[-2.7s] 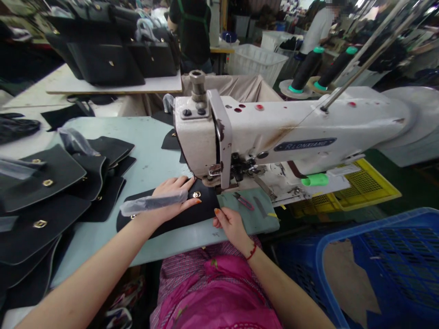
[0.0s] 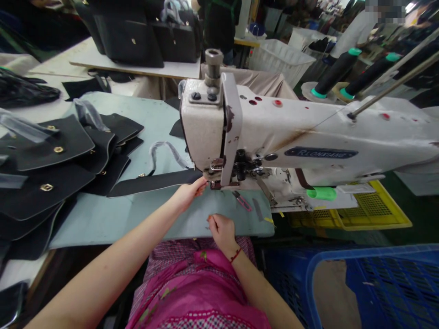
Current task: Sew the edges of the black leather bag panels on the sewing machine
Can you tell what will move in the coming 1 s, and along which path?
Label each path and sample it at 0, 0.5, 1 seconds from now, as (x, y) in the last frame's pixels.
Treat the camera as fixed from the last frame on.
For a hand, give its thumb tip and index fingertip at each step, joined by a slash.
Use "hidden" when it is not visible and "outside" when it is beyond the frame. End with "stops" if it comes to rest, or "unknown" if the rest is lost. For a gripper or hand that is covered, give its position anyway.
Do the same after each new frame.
black leather bag panel with wrapped handle: (156, 183) (159, 194) (173, 219)
left hand: (207, 179)/(205, 186) (207, 177)/(208, 184) (207, 181)/(217, 190)

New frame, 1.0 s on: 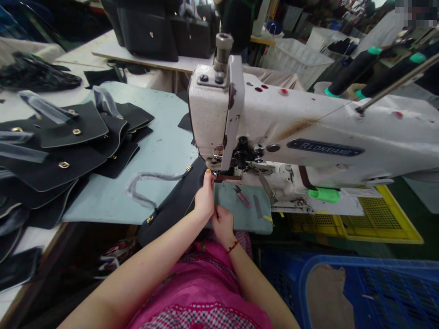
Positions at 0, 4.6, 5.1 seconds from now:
black leather bag panel with wrapped handle: (175, 204) (175, 141) (175, 141)
black leather bag panel with wrapped handle: (69, 126) (21, 99) outside
left hand: (210, 172)/(219, 182) (119, 108)/(116, 87) outside/(23, 98)

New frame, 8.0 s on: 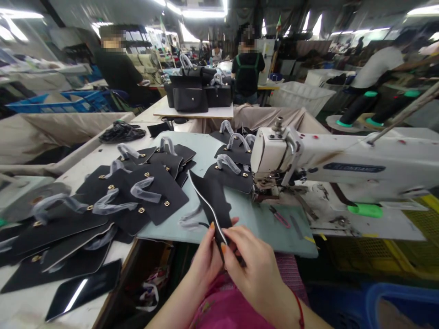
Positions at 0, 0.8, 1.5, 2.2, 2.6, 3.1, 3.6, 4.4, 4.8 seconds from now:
black leather bag panel with wrapped handle: (214, 208) (238, 187) (239, 185) (239, 182) (237, 180) (237, 178) (232, 178) (229, 201) (226, 203)
left hand: (218, 222)/(231, 221) (246, 189)/(238, 188) (249, 184)/(243, 183) (246, 192)/(244, 191) (245, 189)/(243, 189) (244, 187)/(242, 189) (244, 193)/(243, 197) (258, 212)/(260, 214) (231, 173)/(233, 166)
right hand: (226, 245)/(218, 236) (258, 199)/(253, 210) (256, 195)/(251, 205) (254, 198)/(249, 208) (253, 193)/(246, 203) (251, 191)/(243, 200) (252, 194)/(248, 206) (265, 197)/(264, 210) (284, 220)/(281, 219)

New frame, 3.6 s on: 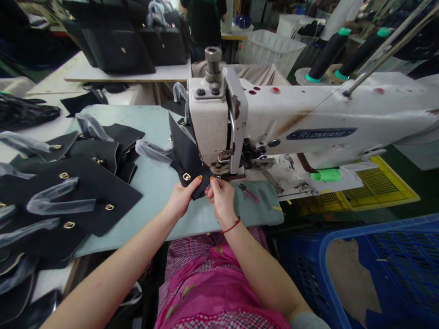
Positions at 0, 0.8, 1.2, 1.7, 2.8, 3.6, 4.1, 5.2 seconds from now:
black leather bag panel with wrapped handle: (169, 149) (169, 149) (169, 149) (177, 140) (190, 121) hidden hidden (179, 130)
black leather bag panel with wrapped handle: (187, 161) (187, 190) (184, 193) (184, 193) (184, 193) (180, 196) (181, 201) (180, 192)
pink thread snips: (248, 193) (252, 192) (254, 191) (222, 191) (256, 191) (261, 195) stops
left hand: (202, 179)/(203, 183) (221, 198)/(226, 196) (181, 157)/(183, 146) (187, 152)/(194, 143) (183, 120)/(191, 109) (198, 199)/(202, 186) (201, 202)/(200, 193) (199, 187)/(199, 177)
right hand: (212, 177)/(210, 192) (228, 179)/(229, 193) (253, 195)/(250, 194) (223, 196)/(223, 192) (243, 196)/(239, 191) (218, 193)/(223, 205) (218, 192)/(226, 205) (222, 194)/(220, 205)

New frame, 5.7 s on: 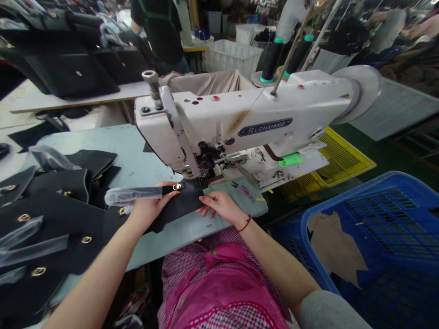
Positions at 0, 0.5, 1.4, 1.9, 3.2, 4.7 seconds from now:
left hand: (176, 192)/(176, 186) (177, 193)/(177, 185) (179, 192)/(179, 184) (177, 183)/(171, 186) (193, 186)/(195, 192) (191, 179)/(194, 187)
right hand: (200, 197)/(201, 208) (199, 198)/(201, 209) (200, 196)/(208, 208) (196, 186)/(204, 199) (196, 183)/(200, 193) (212, 211)/(211, 219)

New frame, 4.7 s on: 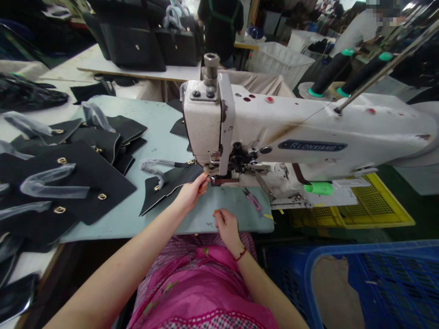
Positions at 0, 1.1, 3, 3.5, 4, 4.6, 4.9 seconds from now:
black leather bag panel with wrapped handle: (171, 184) (174, 208) (203, 229) (201, 237) (202, 221) (201, 206) (199, 201)
left hand: (208, 174)/(208, 183) (210, 176)/(217, 171) unknown
right hand: (217, 212)/(213, 219) (202, 180)/(200, 194) (213, 214)/(213, 225) (212, 213)/(210, 222) (211, 201)/(210, 209) (211, 185)/(207, 191) (210, 181)/(208, 189)

